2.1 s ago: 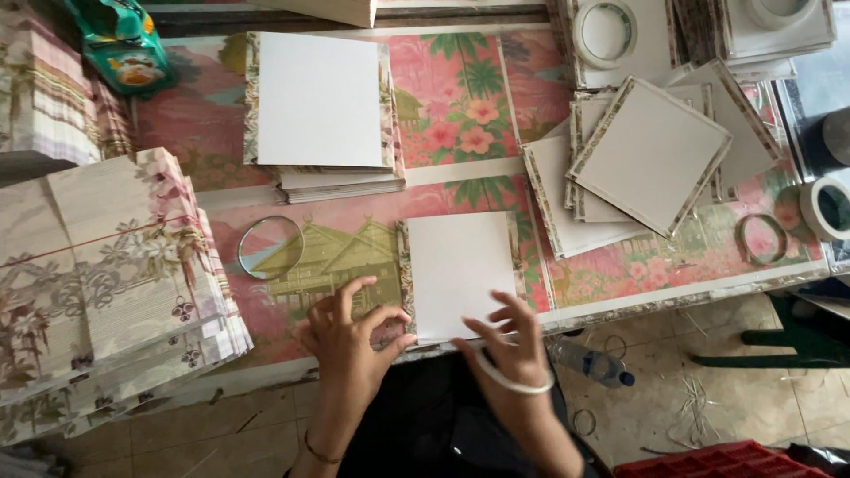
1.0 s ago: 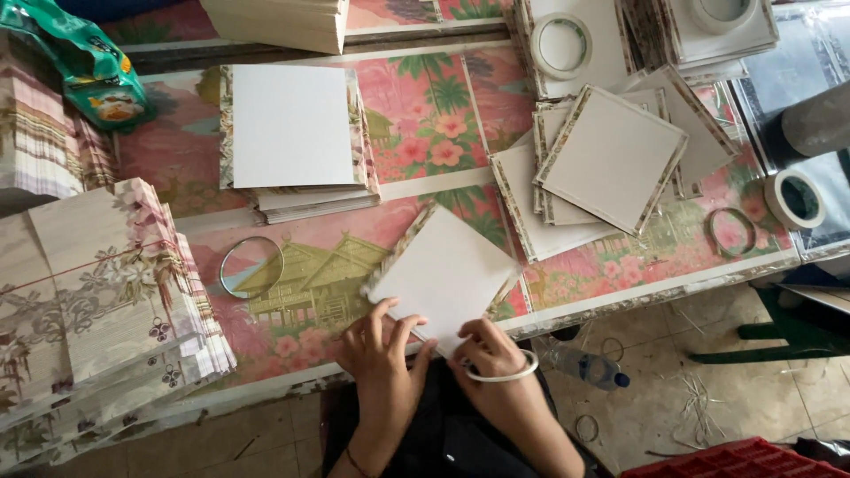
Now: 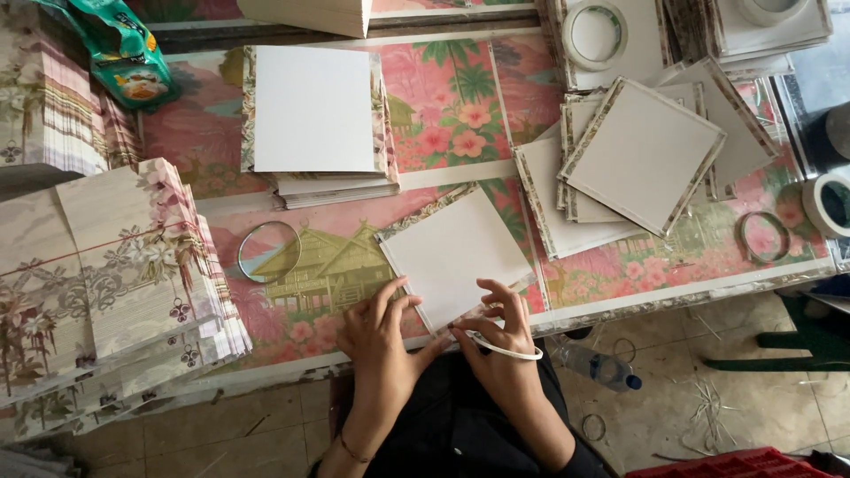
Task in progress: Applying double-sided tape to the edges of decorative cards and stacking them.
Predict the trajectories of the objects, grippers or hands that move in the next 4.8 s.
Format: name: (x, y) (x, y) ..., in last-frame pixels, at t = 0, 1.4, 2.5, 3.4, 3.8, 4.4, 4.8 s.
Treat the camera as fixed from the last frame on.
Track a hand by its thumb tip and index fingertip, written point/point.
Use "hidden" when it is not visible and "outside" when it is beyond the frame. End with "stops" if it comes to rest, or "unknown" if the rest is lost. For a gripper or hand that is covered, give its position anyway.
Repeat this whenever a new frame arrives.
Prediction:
white card with floral borders: (454, 258) (431, 266) (448, 254) (446, 253) (447, 253) (460, 266) (454, 249)
thin, nearly empty tape roll: (505, 348) (494, 338) (495, 344) (576, 275) (575, 268) (489, 323) (485, 342)
left hand: (448, 338)/(419, 307) (440, 325)/(408, 287) (431, 332)/(412, 293) (431, 334)/(412, 301) (432, 335)/(411, 300) (432, 317)/(409, 289) (427, 321)/(420, 302)
right hand: (455, 327)/(455, 326) (454, 347)/(461, 347) (448, 338)/(453, 330) (521, 278)/(530, 270) (528, 270)/(534, 269) (455, 347)/(458, 344) (438, 340)/(440, 322)

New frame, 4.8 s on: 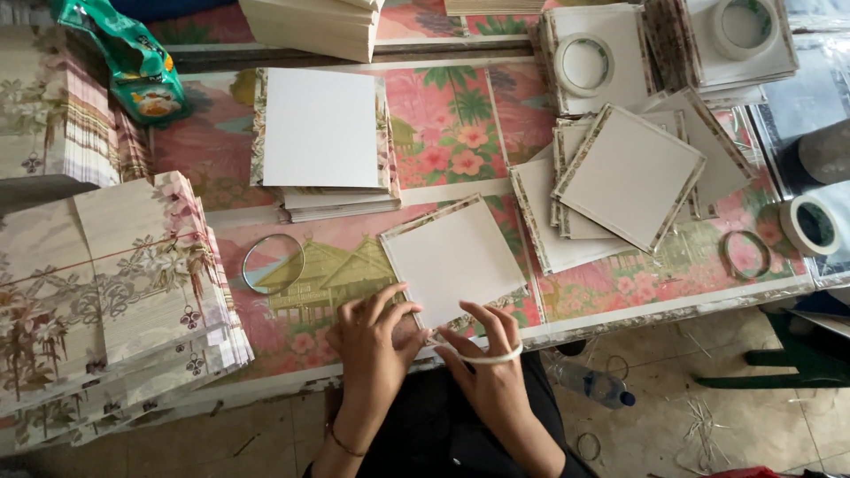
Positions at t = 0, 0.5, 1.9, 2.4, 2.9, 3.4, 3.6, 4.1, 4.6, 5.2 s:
white card with floral borders: (453, 262) (452, 262) (444, 264) (447, 263) (444, 264) (480, 330) (537, 284) (646, 176) stops
white card with floral borders: (319, 129) (319, 129) (319, 129) (319, 129) (319, 129) (319, 129) (319, 129) (320, 131) (415, 269) (429, 282)
thin, nearly empty tape roll: (483, 352) (488, 335) (555, 316) (561, 327) (575, 346) (588, 379) (657, 355) (771, 289) (608, 364) (472, 360)
left hand: (426, 332)/(420, 313) (425, 339)/(421, 313) (402, 325)/(383, 295) (495, 313)/(489, 281) (504, 314)/(491, 281) (539, 416)/(534, 354) (498, 361)/(492, 316) (350, 215)/(356, 164) (450, 320)/(450, 295) (394, 349)/(391, 330)
right hand: (437, 349)/(440, 333) (442, 328)/(450, 328) (506, 313)/(513, 306) (516, 313)/(519, 307) (531, 332)/(533, 328) (537, 367)/(550, 351) (596, 336)/(622, 322) (726, 238)/(753, 232) (554, 327)/(560, 316) (423, 356)/(421, 356)

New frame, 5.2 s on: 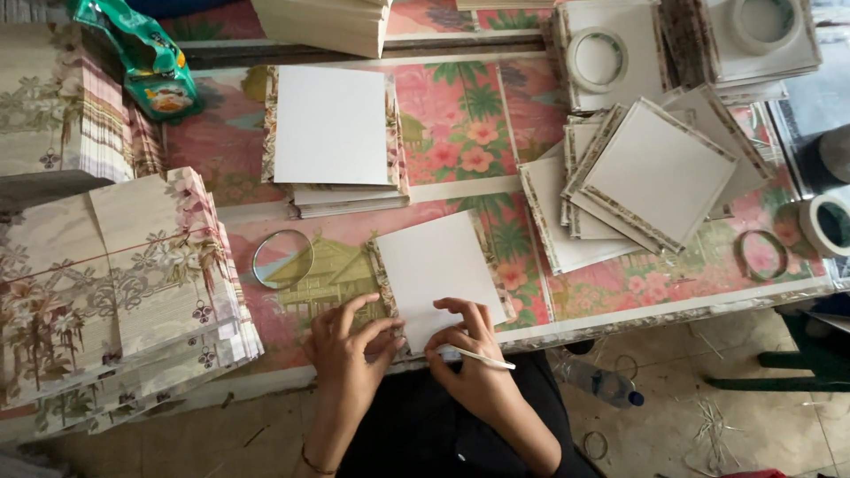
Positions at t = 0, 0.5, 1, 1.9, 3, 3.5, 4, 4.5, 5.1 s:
thin, nearly empty tape roll: (481, 357) (470, 357) (489, 361) (521, 344) (514, 337) (516, 344) (509, 337) (378, 322) (292, 255)
left hand: (403, 345)/(401, 326) (403, 350)/(401, 324) (397, 340)/(400, 325) (403, 349)/(400, 327) (410, 352)/(405, 329) (464, 331)/(465, 304) (446, 316)/(457, 298) (348, 313)/(363, 323) (316, 271)/(307, 260)
right hand: (432, 352)/(430, 353) (423, 344)/(427, 343) (438, 349)/(438, 348) (468, 337)/(476, 328) (476, 328)/(482, 331) (473, 330)/(482, 325) (473, 325)/(463, 329) (374, 362)/(360, 361) (503, 326)/(494, 321)

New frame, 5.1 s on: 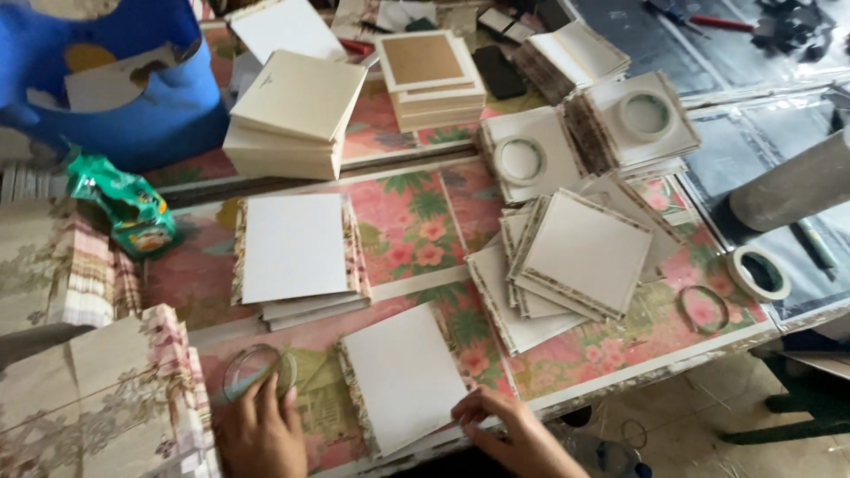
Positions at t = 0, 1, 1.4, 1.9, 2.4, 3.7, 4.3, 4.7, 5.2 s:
thin, nearly empty tape roll: (260, 374) (245, 387) stops
white tape roll: (519, 159) (526, 155) (518, 203) (434, 366) (498, 262) (540, 156) stops
white tape roll: (758, 274) (758, 274) (758, 274) (758, 274) (758, 274) (759, 264) (555, 322) (471, 410) (452, 429)
left hand: (283, 387)/(275, 377) (270, 386)/(270, 384) (306, 395)/(295, 380) (450, 402)/(450, 392) (377, 417)/(372, 395) (337, 408)/(346, 402) (437, 420)/(432, 392) (481, 453)/(482, 434) (455, 462)/(456, 459)
right hand: (463, 420)/(454, 416) (521, 178)/(521, 174) (529, 237)/(528, 238) (450, 416)/(452, 408) (515, 304)/(515, 290) (749, 272)/(745, 266) (569, 366)/(572, 355) (489, 452)/(487, 436) (471, 476)/(473, 457)

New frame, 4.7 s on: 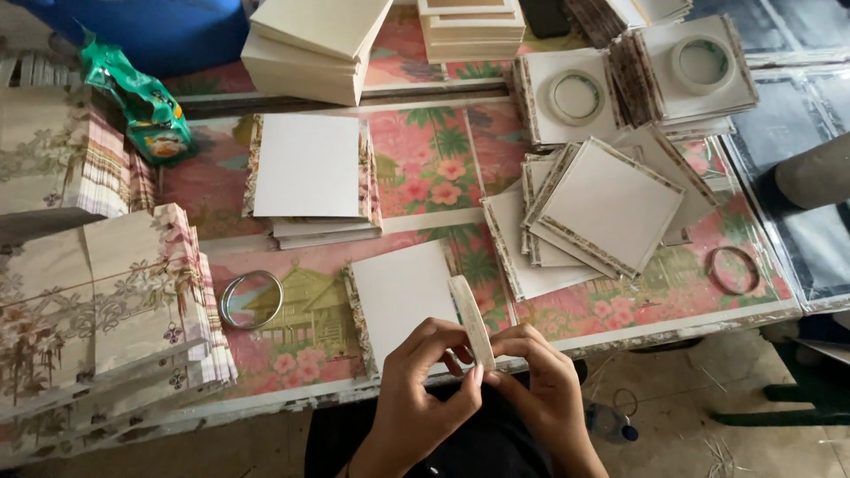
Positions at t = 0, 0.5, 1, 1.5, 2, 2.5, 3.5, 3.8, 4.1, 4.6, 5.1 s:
white tape roll: (473, 325) (451, 343) (461, 356) (460, 359) (452, 355) (456, 349) (514, 334) (478, 350) (465, 358) (446, 362) (448, 366)
left hand: (478, 368)/(481, 350) (450, 375)/(451, 373) (450, 400)/(456, 388) (447, 400)/(449, 395) (447, 388)/(434, 387) (448, 382)/(438, 384) (402, 347)/(417, 366) (458, 378)/(455, 352) (454, 394)/(457, 380) (443, 398)/(433, 385) (450, 394)/(429, 385)
right hand: (486, 371)/(486, 358) (464, 391)/(468, 376) (454, 407)/(473, 393) (450, 392)/(466, 399) (452, 382)/(467, 387) (453, 380)/(465, 384) (508, 367)/(508, 362) (468, 396)/(473, 376) (459, 400)/(463, 387) (450, 401)/(451, 390) (455, 395)/(457, 387)

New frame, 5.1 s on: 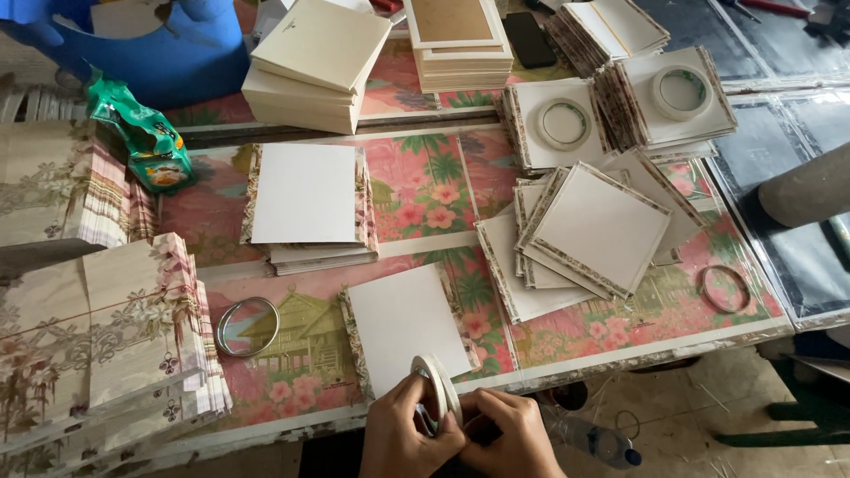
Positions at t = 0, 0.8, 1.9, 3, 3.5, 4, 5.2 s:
white tape roll: (445, 393) (476, 363) (428, 381) (434, 382) (519, 363) (490, 377) (438, 469)
narrow white tape roll: (428, 394) (380, 440) (379, 381) (393, 372) (232, 359) (255, 314) (253, 332)
narrow white tape roll: hidden (382, 368) (384, 378) (400, 372) (295, 357) (263, 313) (254, 326)
left hand: (447, 421)/(426, 413) (392, 383)/(390, 368) (431, 421)/(434, 405) (426, 417)/(418, 414) (283, 365)/(290, 357) (327, 330)/(303, 293) (439, 468)/(438, 462)
right hand: (452, 422)/(454, 414) (475, 397)/(478, 390) (437, 423)/(436, 410) (434, 416)/(437, 414) (551, 378)/(535, 377) (529, 363)/(492, 375) (477, 477)/outside

